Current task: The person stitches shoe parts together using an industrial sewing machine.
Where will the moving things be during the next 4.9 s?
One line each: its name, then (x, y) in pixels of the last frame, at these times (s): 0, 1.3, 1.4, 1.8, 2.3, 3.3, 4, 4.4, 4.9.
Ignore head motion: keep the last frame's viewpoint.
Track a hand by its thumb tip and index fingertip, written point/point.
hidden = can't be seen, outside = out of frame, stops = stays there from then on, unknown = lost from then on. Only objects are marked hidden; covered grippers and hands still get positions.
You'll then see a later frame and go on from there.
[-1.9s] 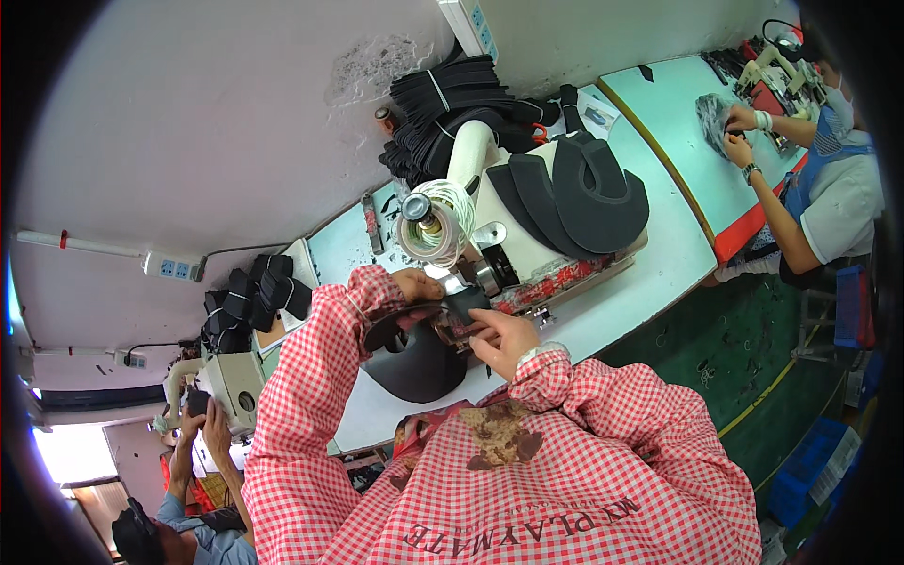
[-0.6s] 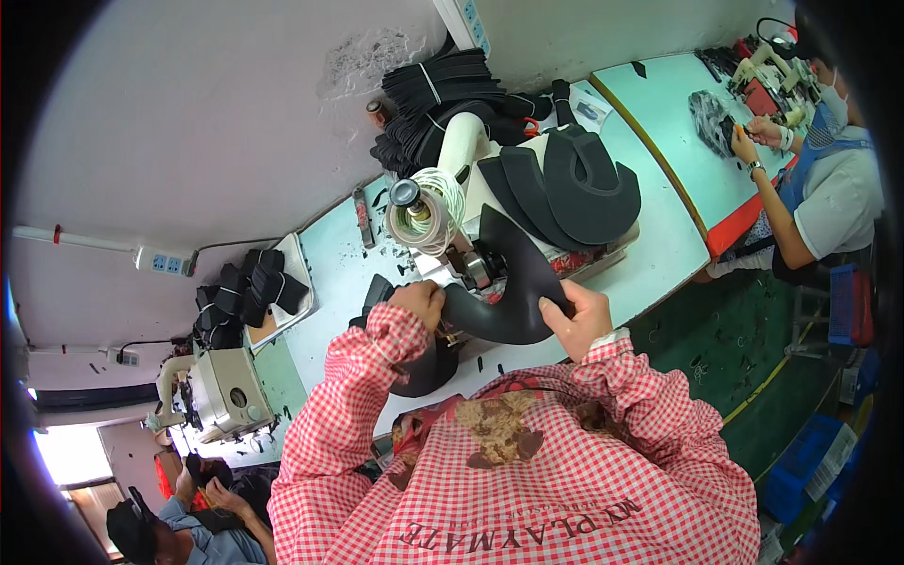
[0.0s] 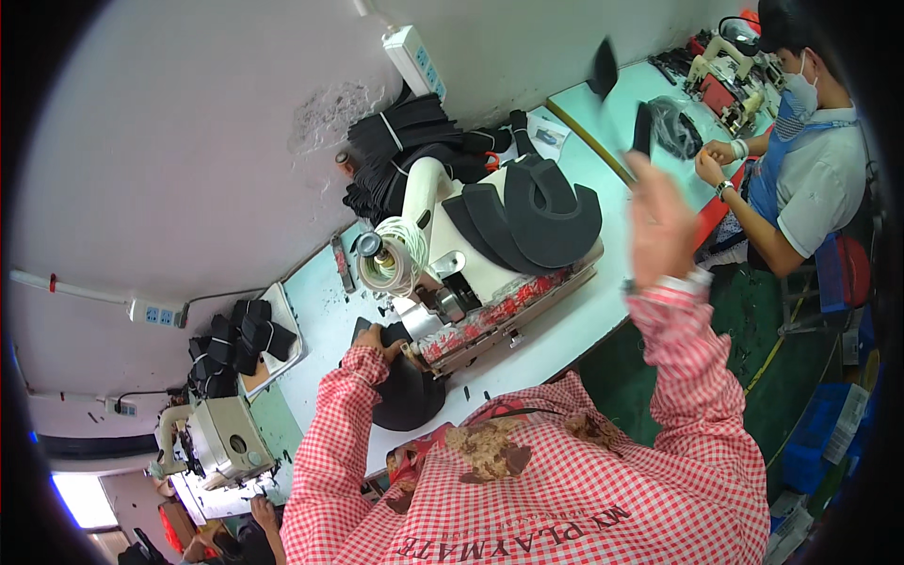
black U-shaped shoe upper: (641, 134) (541, 244) (541, 244) (541, 244) (541, 244) (541, 244) (541, 244) hidden hidden
black U-shaped shoe upper: (407, 395) (447, 375) (450, 377) (449, 369) (409, 351) (498, 287) (609, 187) (536, 240) (536, 240)
black U-shaped shoe upper: hidden hidden hidden (406, 397) (406, 397) (406, 397) (406, 397) (406, 397) (436, 380)
left hand: (398, 340)/(377, 329) (420, 346)/(425, 348) (428, 333)/(431, 335) (433, 310)/(430, 323) (424, 331)/(421, 343) (437, 332)/(446, 346) (396, 341)/(379, 329) (393, 351)/(381, 339) (427, 322)/(423, 327)
right hand: (626, 199)/(624, 168) (484, 363)/(472, 343) (464, 370)/(454, 353) (465, 351)/(455, 339) (457, 347)/(453, 329) (504, 274)/(501, 265) (606, 239)/(594, 217) (543, 296)/(537, 267) (458, 353)/(449, 345)

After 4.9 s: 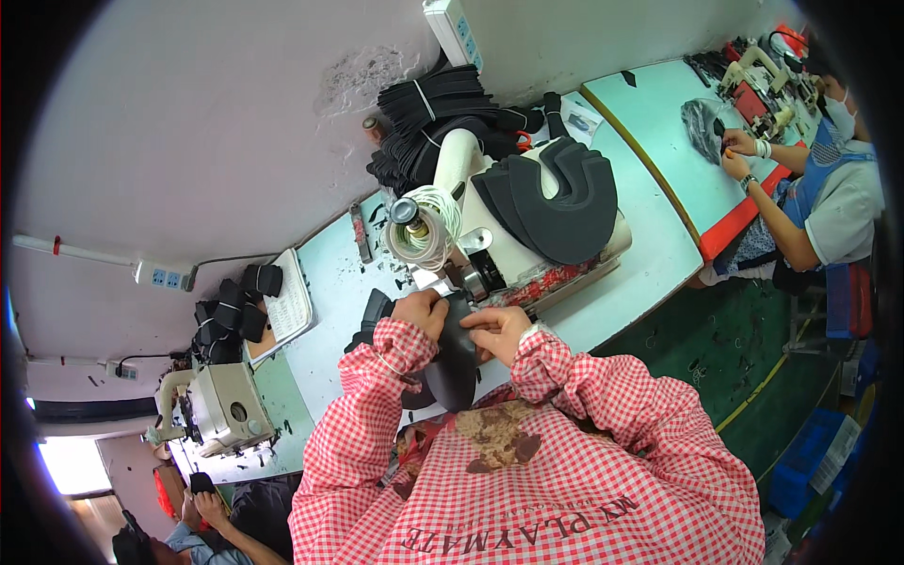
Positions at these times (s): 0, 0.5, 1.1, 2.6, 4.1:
black U-shaped shoe upper: (452, 362) (438, 355) (446, 301) (527, 307) (572, 219)
black U-shaped shoe upper: hidden hidden (415, 375) (415, 375) (443, 349)
left hand: (444, 301)/(439, 305) (451, 327)/(445, 340) (439, 290)/(439, 303) (453, 288)/(454, 302) (456, 324)/(455, 337)
right hand: (473, 334)/(464, 326) (485, 326)/(478, 308) (508, 326)/(502, 325) (548, 312)/(543, 304) (486, 325)/(478, 313)

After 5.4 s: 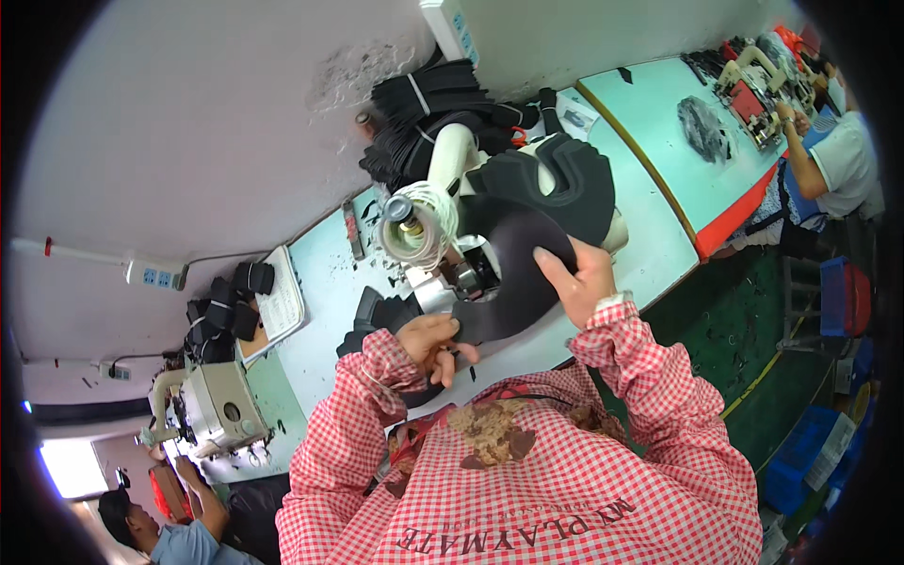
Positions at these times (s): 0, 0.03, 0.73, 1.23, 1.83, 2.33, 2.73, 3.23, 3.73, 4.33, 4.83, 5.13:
black U-shaped shoe upper: (527, 274) (528, 277) (622, 153) (554, 224) (562, 221) stops
black U-shaped shoe upper: hidden hidden (414, 375) (414, 375) (414, 375) (414, 375) (412, 377) (452, 360) (426, 358) (444, 300) (503, 264) (515, 307)
left hand: (449, 317)/(459, 325) (451, 318)/(461, 328) (402, 327)/(371, 312) (396, 326)/(374, 311) (409, 325)/(391, 302) (406, 321)/(410, 302) (405, 341)/(404, 342) (443, 292)/(440, 301) (436, 329)/(431, 339) (428, 297)/(428, 283) (440, 301)/(452, 310) (438, 313)/(440, 330)
right hand: (533, 258)/(527, 249) (538, 269)/(531, 259) (633, 216)/(627, 176) (569, 252)/(570, 232) (490, 361)/(484, 350) (493, 347)/(488, 338) (482, 363)/(473, 347) (472, 323)/(464, 311) (471, 337)/(467, 324) (495, 336)/(492, 332) (514, 246)/(513, 239) (524, 318)/(522, 313)

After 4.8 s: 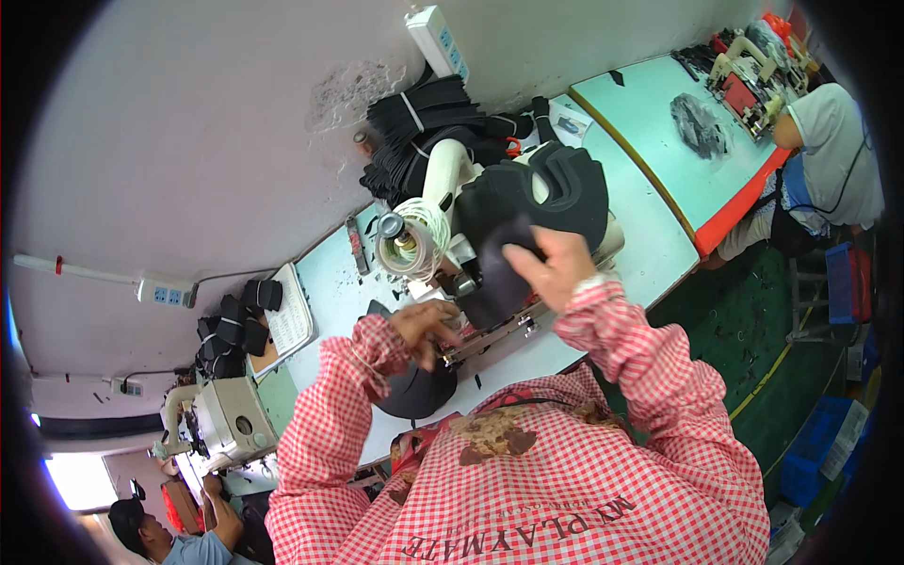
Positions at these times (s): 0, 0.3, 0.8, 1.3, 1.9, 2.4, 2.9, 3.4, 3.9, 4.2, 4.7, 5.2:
black U-shaped shoe upper: (503, 271) (516, 313) (643, 176) (560, 229) (560, 229) (560, 229) (560, 229) (560, 229) (560, 229) (560, 229) hidden hidden
black U-shaped shoe upper: (417, 390) (417, 390) (417, 390) (417, 390) (450, 372) (451, 362) (410, 318) (470, 302) (507, 318) (574, 241) (558, 229) (558, 229)
black U-shaped shoe upper: hidden hidden hidden hidden hidden (406, 393) (406, 393) (406, 393) (406, 393) (406, 393) (406, 393) (452, 381)
left hand: (443, 310)/(456, 317) (441, 321)/(445, 337) (409, 336)/(389, 319) (413, 352)/(396, 330) (438, 314)/(437, 314) (460, 336)/(459, 349) (437, 300)/(431, 311) (439, 292)/(440, 307) (444, 312)/(447, 322) (407, 303)/(400, 299) (422, 358)/(410, 342) (442, 326)/(448, 330)
right hand: (512, 253)/(512, 246) (525, 324)/(524, 318) (655, 217)/(649, 184) (569, 278)/(563, 246) (470, 348)/(461, 337) (484, 336)/(476, 322) (472, 332)/(469, 315) (489, 272)/(496, 257) (523, 327)/(526, 326) (595, 259)/(595, 250) (575, 270)/(574, 226) (476, 355)/(469, 340)

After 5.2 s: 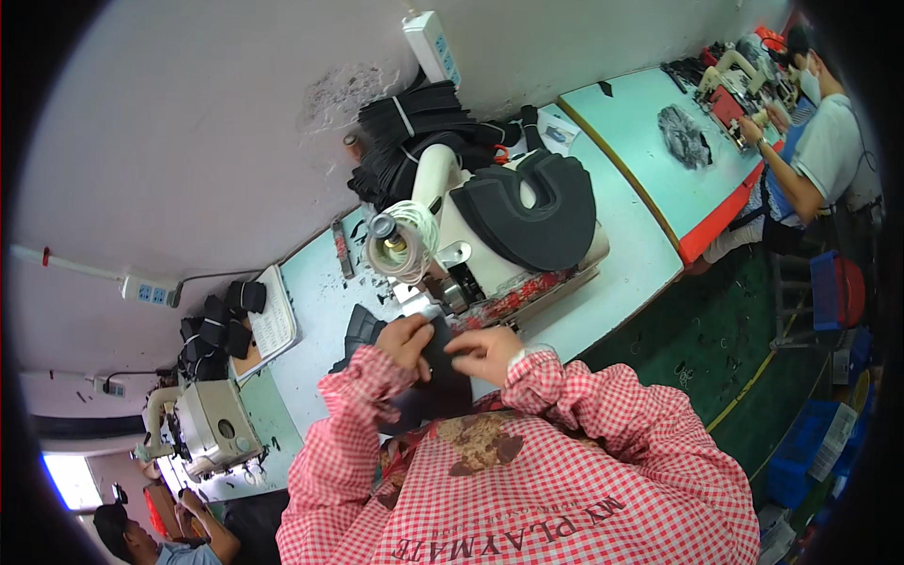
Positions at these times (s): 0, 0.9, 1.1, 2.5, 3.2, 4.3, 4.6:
black U-shaped shoe upper: (439, 384) (404, 370) (394, 334) (495, 316) (546, 238) stops
black U-shaped shoe upper: hidden hidden (399, 396) (399, 396) (399, 396) (414, 368) (395, 336)
left hand: (427, 332)/(432, 336) (428, 342)/(427, 350) (416, 313)/(417, 320) (430, 312)/(432, 328) (386, 358)/(372, 348) (429, 338)/(425, 350) (420, 326)/(419, 327)
right hand: (461, 360)/(453, 345) (464, 340)/(460, 322) (445, 346)/(442, 329) (510, 327)/(509, 323) (557, 276)/(553, 242) (466, 337)/(460, 327) (445, 351)/(438, 336)

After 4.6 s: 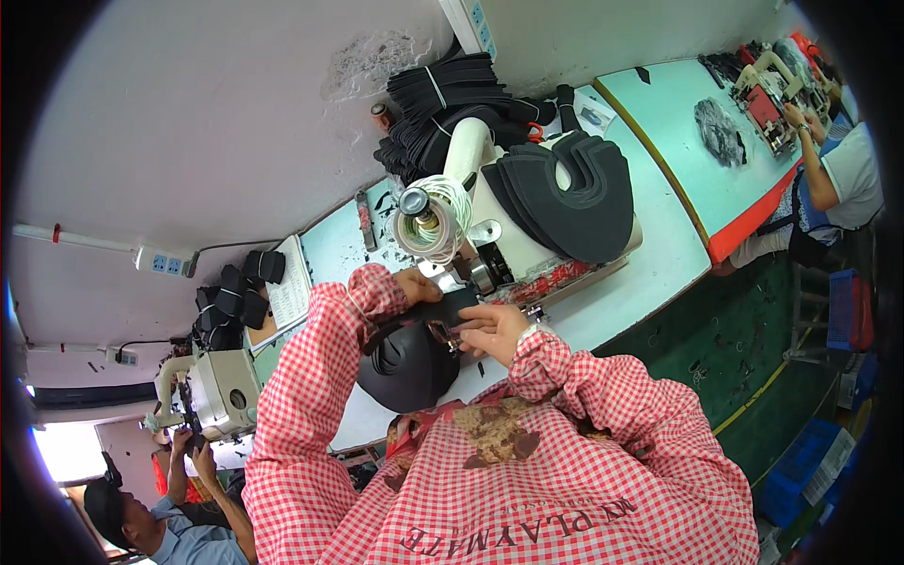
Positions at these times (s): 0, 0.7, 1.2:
black U-shaped shoe upper: (418, 314) (493, 277) (526, 307)
left hand: (443, 305)/(442, 305) (455, 281)/(458, 266) (449, 304)/(452, 321)
right hand: (467, 332)/(461, 315) (512, 265)/(515, 256) (541, 316)/(538, 308)

